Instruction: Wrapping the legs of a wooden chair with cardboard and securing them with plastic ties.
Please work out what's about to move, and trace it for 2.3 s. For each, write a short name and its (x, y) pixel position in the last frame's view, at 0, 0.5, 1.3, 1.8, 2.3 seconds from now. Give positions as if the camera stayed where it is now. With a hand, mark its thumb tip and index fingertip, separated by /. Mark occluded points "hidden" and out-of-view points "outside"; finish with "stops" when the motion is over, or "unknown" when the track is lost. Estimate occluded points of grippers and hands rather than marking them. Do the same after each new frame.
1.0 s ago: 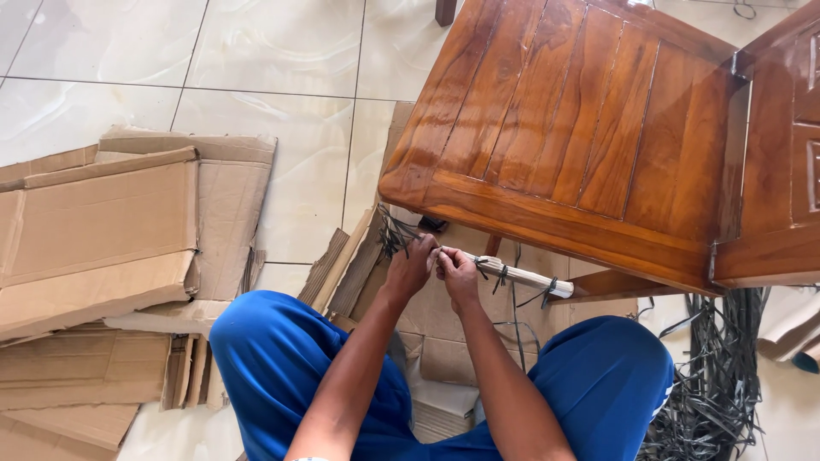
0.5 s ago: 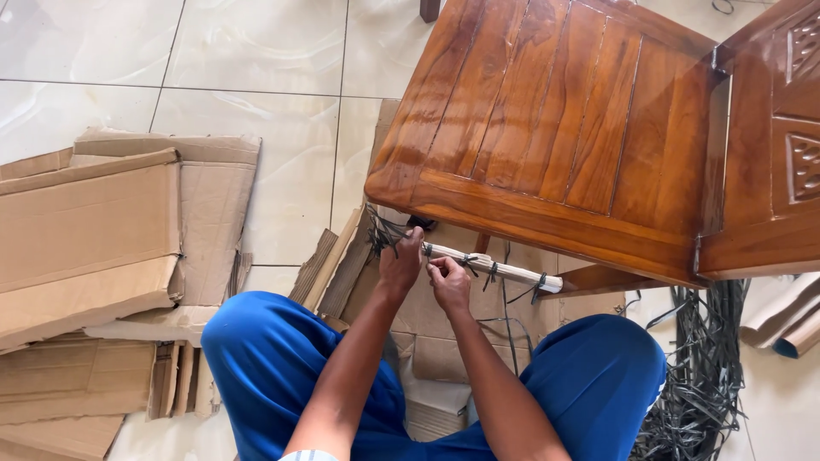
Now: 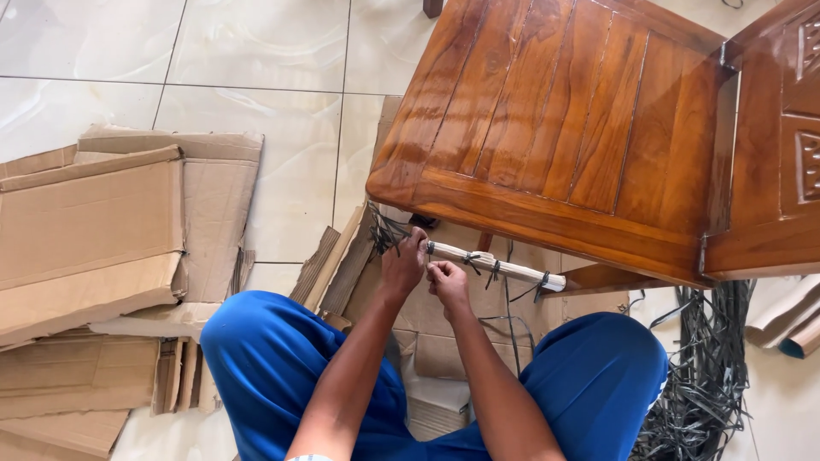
right hand: (429, 265)/(428, 267) (429, 263)/(430, 263) (430, 247)/(428, 245) stops

